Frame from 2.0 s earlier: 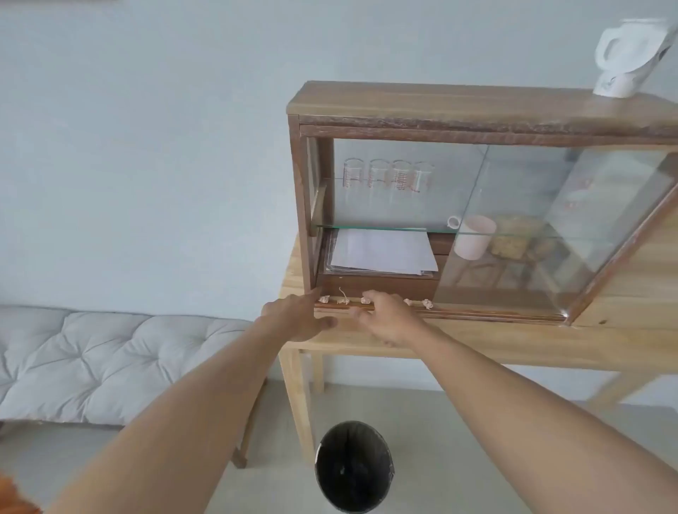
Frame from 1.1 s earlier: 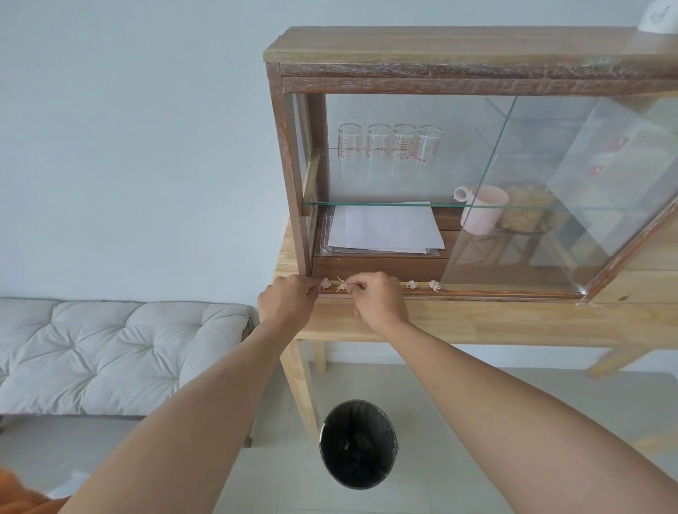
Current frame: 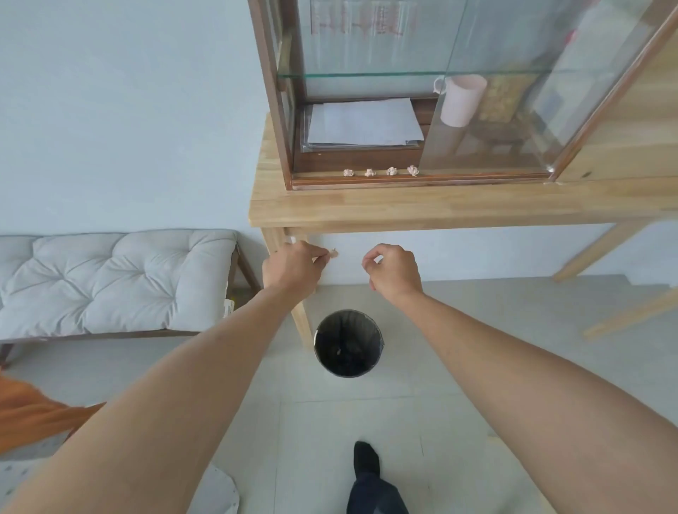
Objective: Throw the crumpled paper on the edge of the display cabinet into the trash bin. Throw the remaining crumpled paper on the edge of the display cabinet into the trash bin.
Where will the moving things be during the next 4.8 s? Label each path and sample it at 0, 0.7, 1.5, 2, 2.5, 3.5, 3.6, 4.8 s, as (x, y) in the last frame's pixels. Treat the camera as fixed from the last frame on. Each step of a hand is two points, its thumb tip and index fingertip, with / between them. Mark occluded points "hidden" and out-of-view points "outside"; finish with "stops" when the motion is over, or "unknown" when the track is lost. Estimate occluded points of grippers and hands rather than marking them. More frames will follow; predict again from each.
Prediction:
small crumpled paper ball: (334, 253) (339, 303) hidden hidden hidden hidden hidden hidden
small crumpled paper ball: (376, 261) (360, 302) hidden hidden hidden hidden hidden hidden
small crumpled paper ball: (347, 173) (347, 173) (347, 173) (347, 173) (347, 173) (350, 177) (349, 180) (344, 292)
small crumpled paper ball: (370, 172) (370, 172) (370, 172) (370, 172) (370, 172) (369, 174) (370, 178) (372, 296)
left hand: (326, 249)/(329, 248) (334, 299)/(334, 297) (332, 279)/(325, 265) (313, 216)/(308, 196) (337, 176)/(331, 160) (348, 173)/(349, 173) (347, 177)/(349, 176) (344, 287)/(347, 286)
right hand: (373, 261)/(366, 266) (361, 303)/(360, 298) (367, 283)/(368, 274) (366, 218)/(369, 209) (374, 183)/(374, 174) (372, 173)/(367, 177) (372, 175)/(368, 182) (372, 295)/(372, 303)

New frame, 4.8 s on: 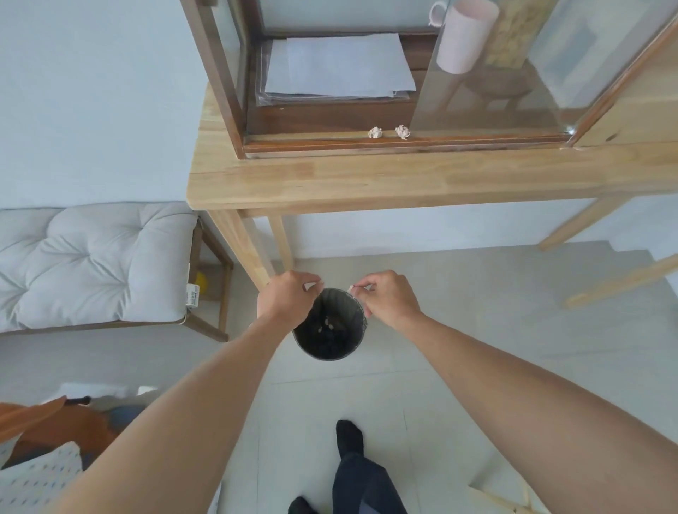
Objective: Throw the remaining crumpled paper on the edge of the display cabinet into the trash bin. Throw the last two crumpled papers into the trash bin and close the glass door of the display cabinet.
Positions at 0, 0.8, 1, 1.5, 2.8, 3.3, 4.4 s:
left hand: (318, 279)/(322, 276) (316, 277)/(310, 269) (318, 271)/(310, 260) (311, 232)/(299, 212) (375, 124)/(371, 124) (334, 197)/(334, 196) (320, 265)/(315, 257)
right hand: (352, 287)/(352, 295) (356, 278)/(360, 273) (360, 271)/(363, 266) (370, 233)/(375, 223) (410, 131)/(407, 138) (386, 213)/(383, 214) (359, 267)/(359, 260)

